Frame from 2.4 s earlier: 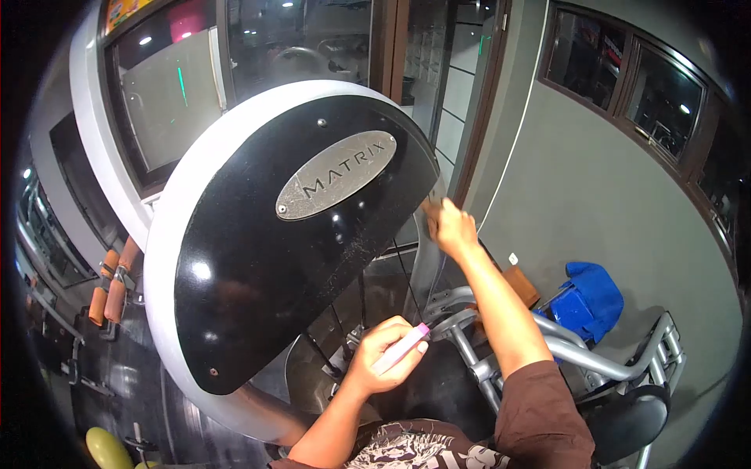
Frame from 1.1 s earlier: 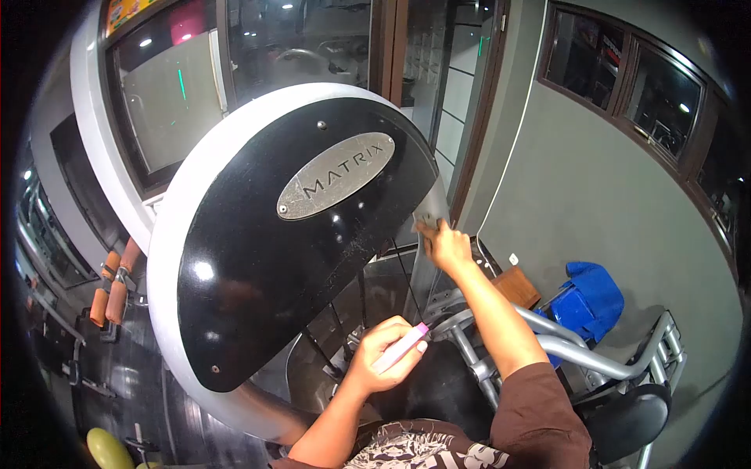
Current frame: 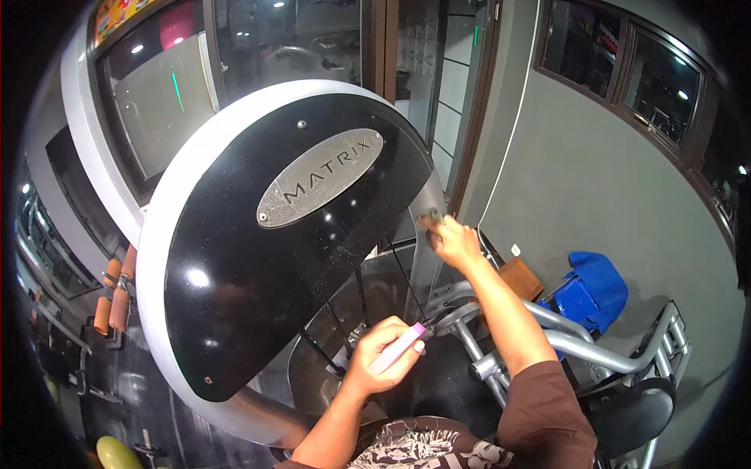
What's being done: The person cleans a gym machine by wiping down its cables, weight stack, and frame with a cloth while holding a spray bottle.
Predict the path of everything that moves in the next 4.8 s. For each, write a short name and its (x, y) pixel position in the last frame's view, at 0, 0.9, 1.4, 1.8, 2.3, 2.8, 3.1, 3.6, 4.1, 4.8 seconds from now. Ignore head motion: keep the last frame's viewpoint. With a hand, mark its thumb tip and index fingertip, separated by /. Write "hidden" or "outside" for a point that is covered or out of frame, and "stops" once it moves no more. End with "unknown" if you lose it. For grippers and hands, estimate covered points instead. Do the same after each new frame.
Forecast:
beige cleaning cloth: (432, 222) (440, 185) (447, 209) (444, 216) (439, 183) (446, 198) (450, 233) (437, 182) (449, 224) (451, 198)
spray bottle with pink nozzle: (397, 349) (393, 344) (384, 344) stops
left hand: (421, 345)/(418, 342) (416, 338)/(414, 337) (405, 338)/(404, 333) (409, 334)/(406, 328) (410, 334)/(407, 328) (410, 334)/(407, 330) (410, 331)/(409, 326) (410, 331)/(405, 330) stops
right hand: (435, 232)/(422, 218) (440, 198)/(435, 178) (446, 221)/(442, 210) (438, 226)/(441, 204) (436, 189)/(437, 178) (446, 174)/(448, 168) (446, 201)/(446, 200) (437, 154)/(437, 151) (449, 198)/(451, 191) (447, 204)/(449, 192)

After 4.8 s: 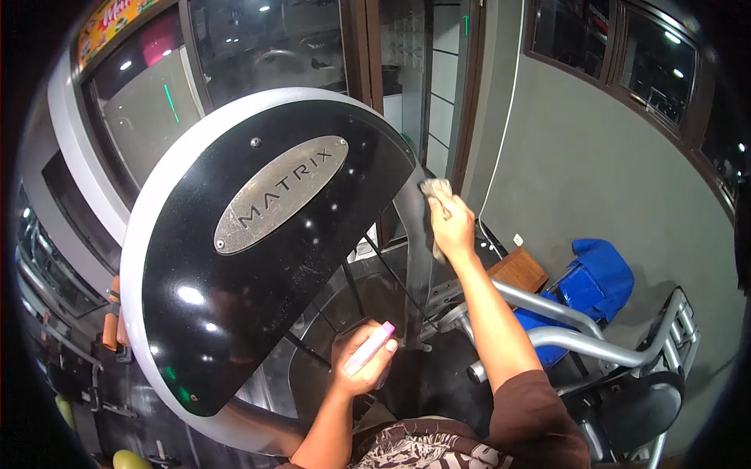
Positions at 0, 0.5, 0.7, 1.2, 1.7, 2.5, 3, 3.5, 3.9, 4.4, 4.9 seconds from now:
beige cleaning cloth: (437, 197) (458, 250) (445, 209) (447, 235) (424, 246) (411, 207) (406, 219) (407, 239) (409, 240) (421, 234) (437, 223)
spray bottle with pink nozzle: (370, 351) (360, 348) (357, 345) (362, 346) (356, 344) (356, 346) (357, 348) (360, 350) (365, 350) (376, 346) (379, 347)
left hand: (393, 342)/(388, 342) (381, 336)/(375, 342) (376, 332)/(373, 337) (380, 332)/(377, 340) (373, 329)/(370, 337) (373, 332)/(373, 336) (373, 332)/(372, 340) (377, 336)/(376, 327) (381, 337)/(381, 327) (393, 331)/(385, 340) (396, 335)/(390, 345)
right hand: (433, 203)/(434, 191) (455, 240)/(459, 235) (442, 197)/(446, 188) (443, 244)/(446, 237) (423, 249)/(427, 250) (406, 215)/(401, 205) (402, 233)/(403, 232) (399, 252)/(401, 254) (405, 249)/(411, 252) (432, 241)/(422, 232) (435, 229)/(439, 220)

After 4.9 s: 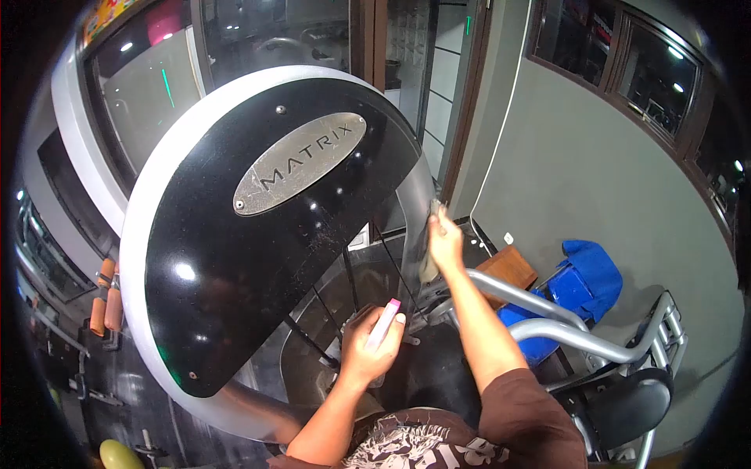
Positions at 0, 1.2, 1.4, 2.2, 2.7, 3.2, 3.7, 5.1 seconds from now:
beige cleaning cloth: (438, 211) (424, 210) (417, 249) (415, 255) (412, 263) (411, 251) (426, 226) (431, 238)
left hand: (401, 315)/(393, 325) (392, 311)/(386, 319) (390, 311)/(384, 316) (390, 311)/(384, 316) (384, 314)/(380, 313) (388, 315)/(384, 307) (393, 308)/(387, 317) (395, 309)/(385, 319)
right hand: (436, 217)/(439, 208) (424, 225)/(427, 210) (423, 258)/(416, 244) (418, 264)/(409, 252) (415, 273)/(407, 257) (413, 265)/(405, 246) (434, 244)/(416, 226) (430, 233)/(432, 233)

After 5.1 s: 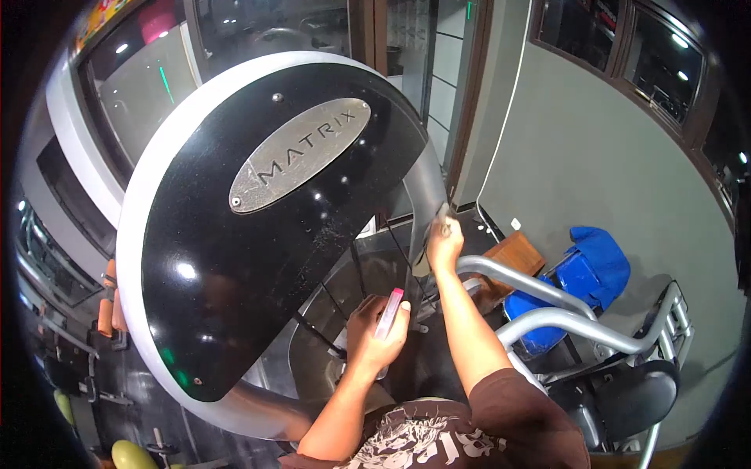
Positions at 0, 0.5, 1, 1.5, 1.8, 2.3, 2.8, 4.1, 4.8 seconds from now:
beige cleaning cloth: (439, 226) (427, 255) (421, 249) (441, 206) (435, 257) (426, 255) (424, 221) (428, 236) (434, 248)
right hand: (438, 221)/(441, 221) (438, 235)/(430, 237) (430, 253)/(431, 246) (442, 221)/(441, 211) (440, 261)/(434, 256) (435, 262)/(425, 253) (427, 233)/(421, 222) (441, 244)/(430, 236) (444, 252)/(440, 247)

